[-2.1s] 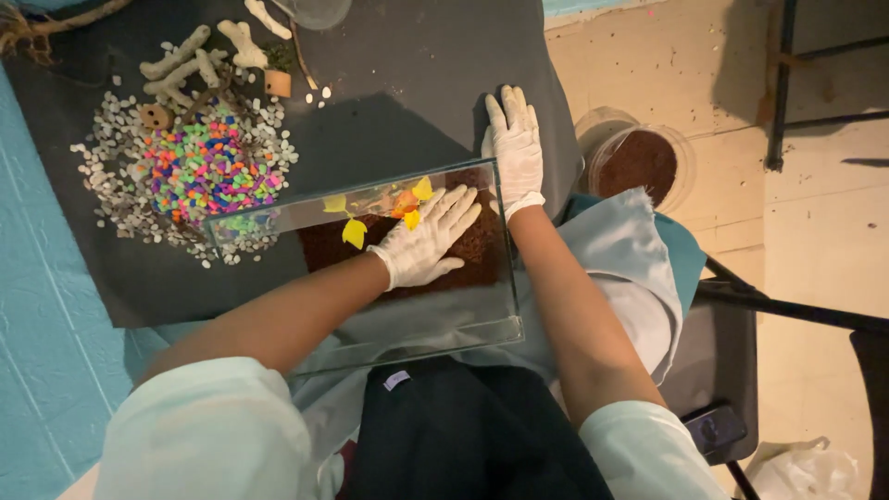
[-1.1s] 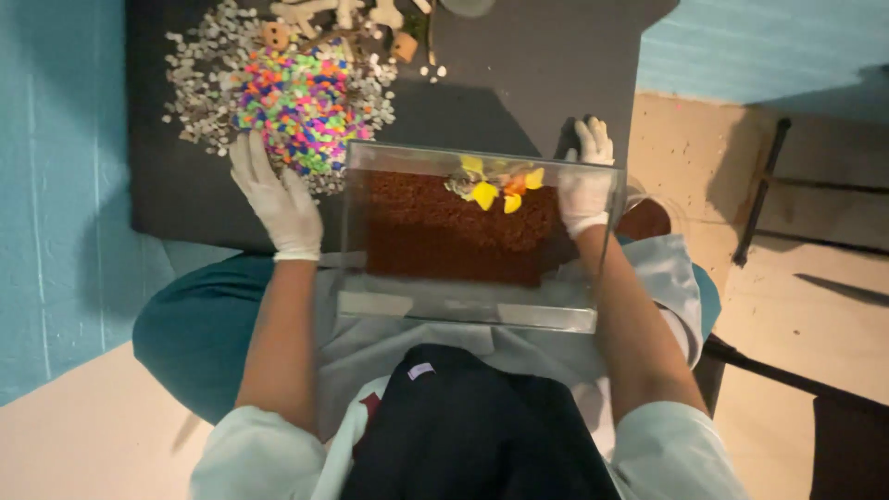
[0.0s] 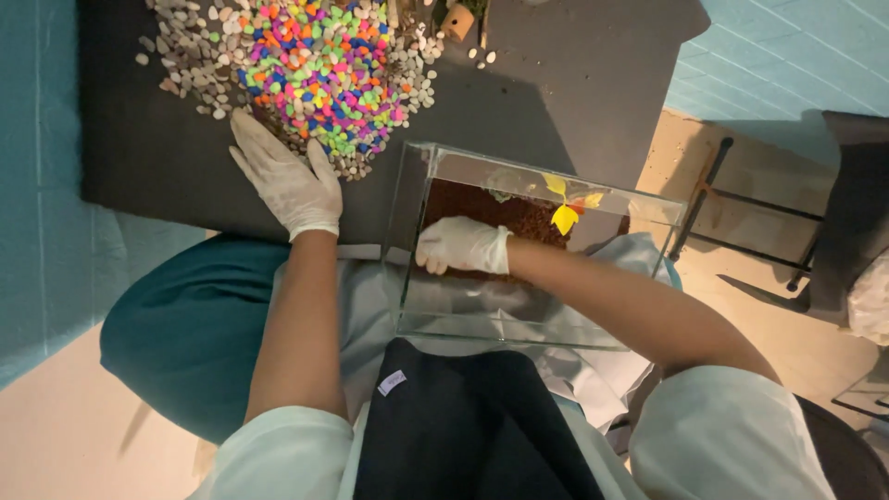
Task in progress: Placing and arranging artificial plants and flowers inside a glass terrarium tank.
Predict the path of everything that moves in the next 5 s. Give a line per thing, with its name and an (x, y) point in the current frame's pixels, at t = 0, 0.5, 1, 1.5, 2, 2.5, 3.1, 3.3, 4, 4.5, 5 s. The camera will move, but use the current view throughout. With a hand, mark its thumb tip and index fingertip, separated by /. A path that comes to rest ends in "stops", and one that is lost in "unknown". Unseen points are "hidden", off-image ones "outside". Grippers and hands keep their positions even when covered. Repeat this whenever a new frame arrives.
left hand: (314, 140)/(244, 115) (314, 140)/(247, 116) (314, 150)/(236, 127) (310, 155)/(226, 131) (312, 152)/(236, 125) (317, 145)/(243, 116) (327, 195)/(324, 173) (415, 264)/(443, 276) (449, 205)/(465, 164) (435, 195)/(452, 152) (437, 200)/(454, 159)
right hand: (418, 252)/(415, 262) (406, 204)/(403, 206) (510, 303)/(502, 285) (609, 312)/(589, 302) (628, 252)/(668, 223) (646, 234)/(649, 224) (627, 251)/(635, 247) (554, 275)/(541, 259) (512, 217)/(509, 188) (520, 236)/(521, 199) (522, 259)/(523, 207)

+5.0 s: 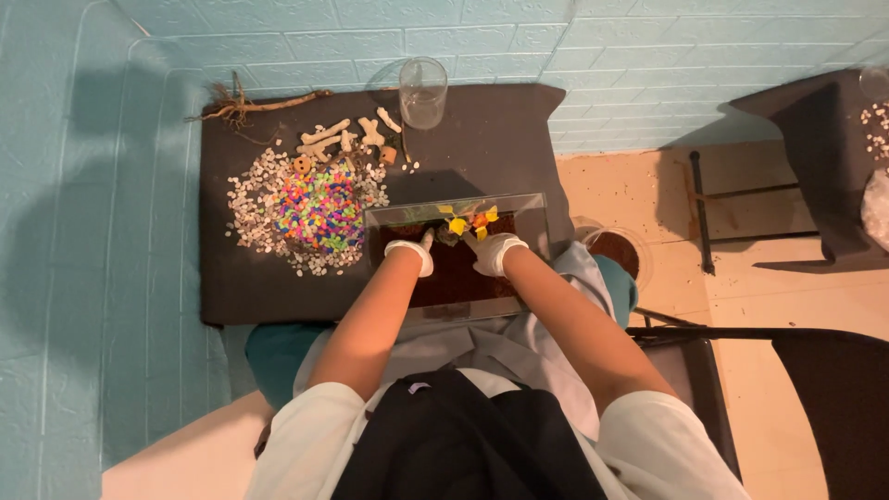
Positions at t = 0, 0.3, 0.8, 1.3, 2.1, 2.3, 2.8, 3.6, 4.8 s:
left hand: (422, 261)/(429, 233) (420, 262)/(428, 234) (439, 270)/(436, 248) (442, 271)/(436, 244) (438, 270)/(435, 248) (439, 270)/(436, 246) (435, 264)/(430, 234) (440, 258)/(445, 243) (453, 258)/(457, 210)
right hand: (473, 269)/(467, 237) (473, 272)/(467, 240) (474, 274)/(460, 240) (473, 274)/(463, 243) (471, 275)/(460, 246) (473, 271)/(465, 240) (469, 264)/(478, 241) (463, 277)/(461, 268) (436, 252)/(430, 246)

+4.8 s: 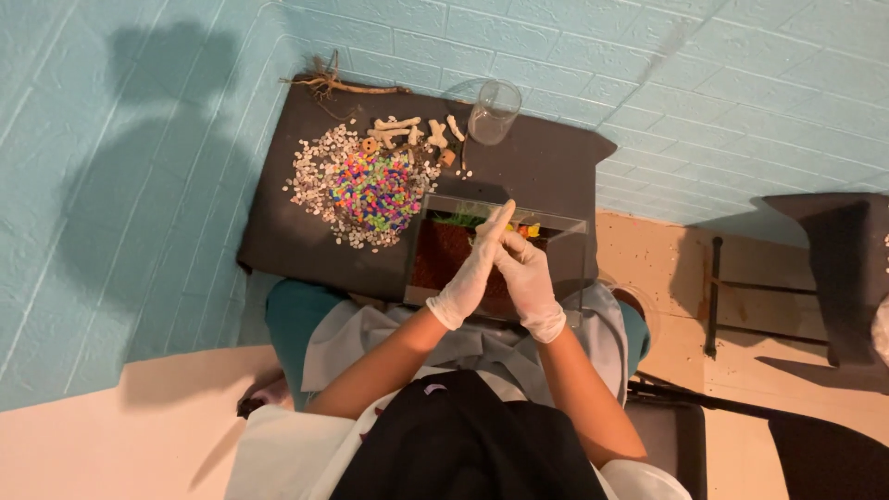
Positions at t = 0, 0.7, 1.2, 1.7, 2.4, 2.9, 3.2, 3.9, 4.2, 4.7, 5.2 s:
small light green pebble: hidden hidden hidden hidden hidden (423, 221) (471, 240) (496, 255) hidden hidden hidden
left hand: (503, 245)/(514, 206) (515, 271)/(486, 196) (498, 300)/(500, 244) (364, 208)/(366, 200) (400, 204)/(394, 195) (428, 228)/(422, 216) (475, 246)/(471, 233) (495, 256)/(495, 249) (480, 243)/(479, 243) (452, 236)/(442, 239) (443, 266)/(442, 258)
right hand: (486, 238)/(482, 232) (481, 253)/(480, 261) (504, 240)/(499, 246) (507, 275)/(513, 272) (509, 273)/(516, 272) (508, 271)/(514, 268) (496, 258)/(498, 253) (489, 260)/(492, 255) (526, 254)/(529, 251) (525, 269)/(526, 269) (525, 266)/(525, 267)

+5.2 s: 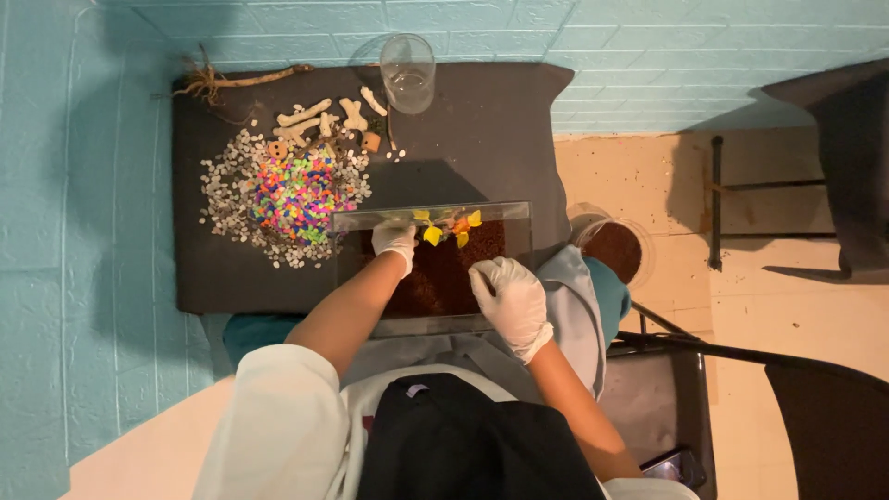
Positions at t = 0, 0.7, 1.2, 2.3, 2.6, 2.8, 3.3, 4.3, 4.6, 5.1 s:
left hand: (412, 252)/(411, 242) (396, 274)/(416, 231) (395, 272)/(419, 233) (397, 266)/(421, 231) (394, 269)/(420, 233) (396, 267)/(421, 233) (405, 262)/(421, 238) (415, 274)/(420, 241) (428, 283)/(427, 265) (444, 270)/(438, 266)

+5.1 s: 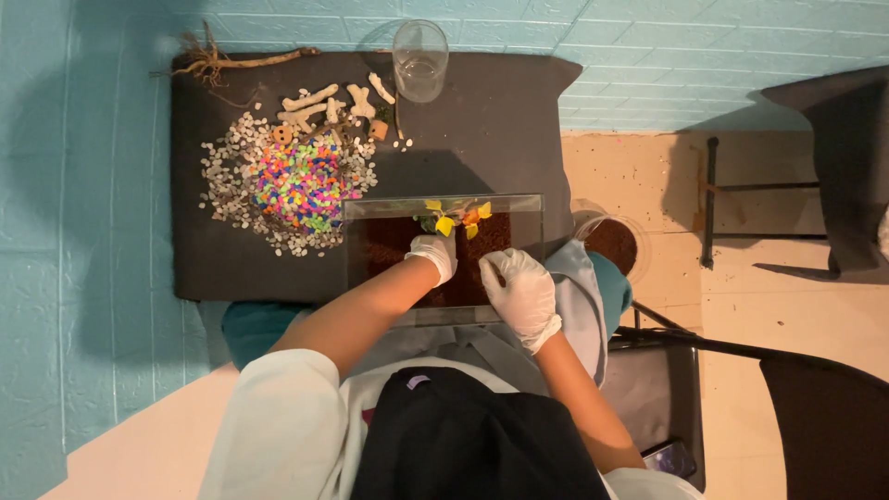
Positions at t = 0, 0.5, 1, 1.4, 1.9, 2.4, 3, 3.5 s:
left hand: (448, 261)/(441, 257) (422, 276)/(454, 239) (413, 277)/(441, 244) (328, 247)/(338, 243) (291, 232)/(253, 225) (291, 232)/(254, 224) (291, 234)/(254, 226) (283, 230)/(250, 223)
right hand: (485, 264)/(488, 263) (486, 263)/(488, 261) (487, 264)/(490, 263) (464, 270)/(468, 278) (446, 265)/(453, 268) (391, 265)/(401, 272) (366, 221)/(363, 245) (428, 232)/(420, 225)

